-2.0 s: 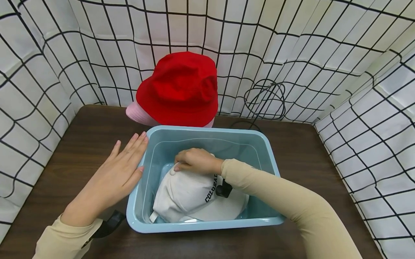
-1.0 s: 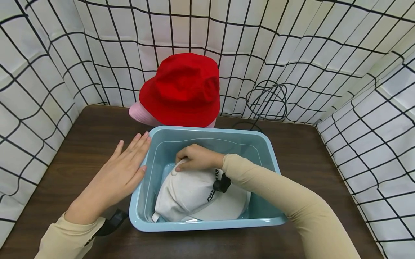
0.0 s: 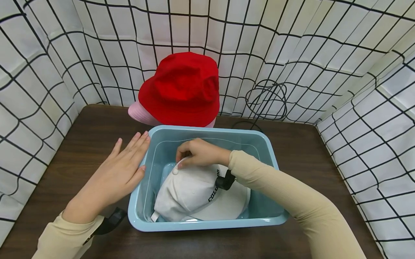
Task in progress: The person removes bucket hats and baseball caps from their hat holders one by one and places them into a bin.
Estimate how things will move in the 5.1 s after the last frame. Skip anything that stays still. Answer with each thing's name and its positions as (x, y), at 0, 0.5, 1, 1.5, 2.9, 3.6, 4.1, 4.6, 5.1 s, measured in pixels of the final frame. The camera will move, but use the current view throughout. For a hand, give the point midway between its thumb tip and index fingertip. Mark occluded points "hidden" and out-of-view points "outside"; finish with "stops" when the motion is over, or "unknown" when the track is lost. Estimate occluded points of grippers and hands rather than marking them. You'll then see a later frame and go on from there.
right hand: (172, 165) (173, 158) (177, 149) (183, 133) (206, 89) (198, 83) (191, 84) stops

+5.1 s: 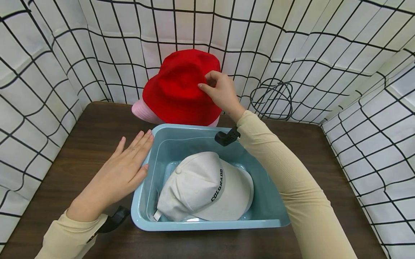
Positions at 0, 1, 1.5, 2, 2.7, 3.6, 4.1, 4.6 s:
red bucket hat: (185, 88) (186, 87) (186, 85) (187, 87) (192, 90) (195, 89) (199, 88) (204, 87)
right hand: (193, 85) (197, 76) (199, 68) (204, 68) (198, 68) (201, 64) (210, 62) (218, 59)

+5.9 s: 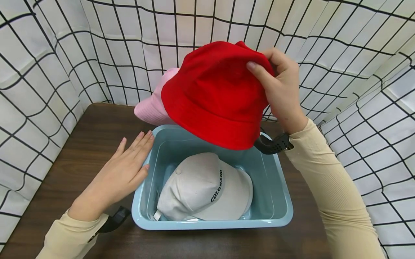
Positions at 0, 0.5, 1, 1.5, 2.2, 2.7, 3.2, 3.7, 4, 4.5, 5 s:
red bucket hat: (217, 95) (221, 104) (226, 118) (234, 142) (218, 184) (214, 179) (212, 177) (209, 178) (206, 179) stops
right hand: (241, 63) (249, 69) (262, 77) (275, 95) (242, 131) (224, 142) (216, 147) (209, 152) (204, 153) (201, 155) (200, 156)

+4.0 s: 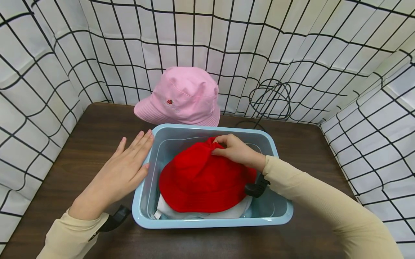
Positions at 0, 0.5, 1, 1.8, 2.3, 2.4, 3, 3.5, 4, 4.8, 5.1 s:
right hand: (204, 152) (201, 154) (200, 155) (203, 154) (204, 151) (205, 151) (208, 137) (208, 121) (208, 111) (207, 95) (204, 91)

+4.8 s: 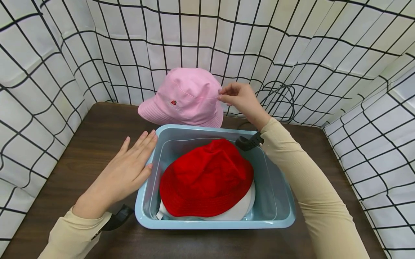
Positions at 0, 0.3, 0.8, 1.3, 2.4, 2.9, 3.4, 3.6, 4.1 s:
pink bucket hat with strawberry: (185, 99) (185, 99) (185, 99) (185, 98) (190, 98) (192, 97) (195, 97) stops
right hand: (211, 97) (208, 92) (205, 87) (201, 89) (203, 81) (207, 77) (207, 76) (206, 75) (209, 69)

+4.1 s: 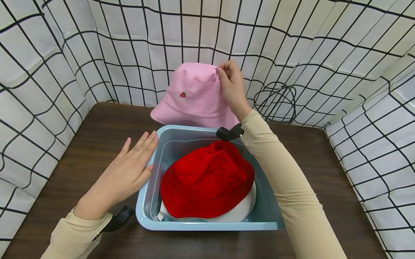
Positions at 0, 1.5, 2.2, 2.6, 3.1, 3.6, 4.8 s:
pink bucket hat with strawberry: (196, 96) (213, 80) (224, 77) (233, 79) (242, 82) (243, 112) hidden
right hand: (210, 70) (239, 46) (255, 40) (271, 42) (291, 41) (306, 57) unknown

